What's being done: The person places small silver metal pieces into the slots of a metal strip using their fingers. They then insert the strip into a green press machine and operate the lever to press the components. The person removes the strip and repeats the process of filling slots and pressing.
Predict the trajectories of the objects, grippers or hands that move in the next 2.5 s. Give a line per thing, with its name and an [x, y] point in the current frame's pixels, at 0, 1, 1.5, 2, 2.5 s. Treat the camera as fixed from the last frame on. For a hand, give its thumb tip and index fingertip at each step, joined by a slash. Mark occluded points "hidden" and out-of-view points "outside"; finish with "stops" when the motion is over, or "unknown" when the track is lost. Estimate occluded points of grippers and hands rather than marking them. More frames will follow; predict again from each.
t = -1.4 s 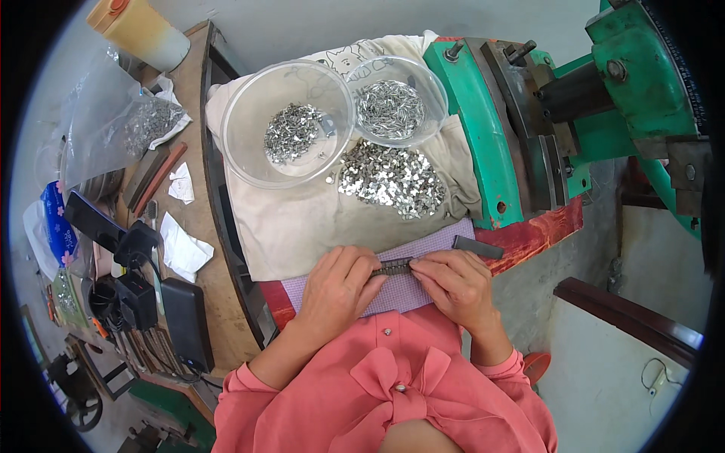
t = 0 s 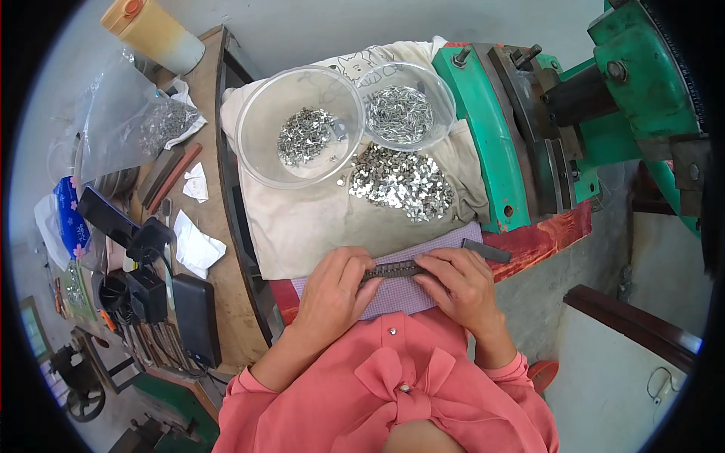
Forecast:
dark slotted metal strip: [392, 270] [380, 251] [379, 253] [379, 253] hidden
left hand: [375, 283]/[369, 267] [344, 268]/[344, 246] stops
right hand: [418, 280]/[423, 261] [416, 260]/[420, 246] [434, 204]/[440, 191] [418, 140]/[421, 128] [391, 131]/[396, 119]

